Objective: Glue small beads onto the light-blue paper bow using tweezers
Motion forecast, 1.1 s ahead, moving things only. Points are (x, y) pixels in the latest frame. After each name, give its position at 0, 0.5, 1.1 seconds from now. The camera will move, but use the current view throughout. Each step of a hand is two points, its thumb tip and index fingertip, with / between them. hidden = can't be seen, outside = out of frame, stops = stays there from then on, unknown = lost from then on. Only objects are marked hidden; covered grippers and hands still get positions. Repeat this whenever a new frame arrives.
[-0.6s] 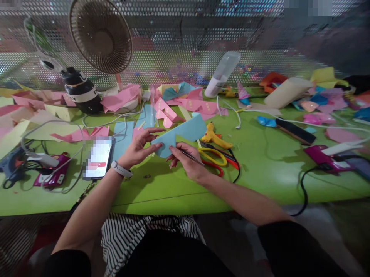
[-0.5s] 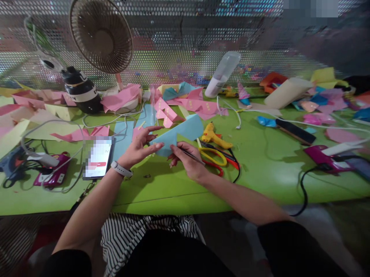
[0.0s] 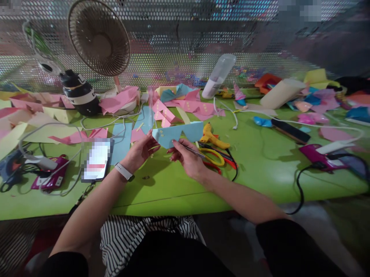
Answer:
light-blue paper bow: (177, 133) (146, 122) (144, 124)
metal tweezers: (193, 152) (179, 149) (178, 148)
left hand: (151, 130)/(155, 138) (131, 121)/(131, 123) (130, 120)/(131, 122)
right hand: (172, 142)/(173, 146) (165, 149)/(160, 147) (163, 152)/(161, 150)

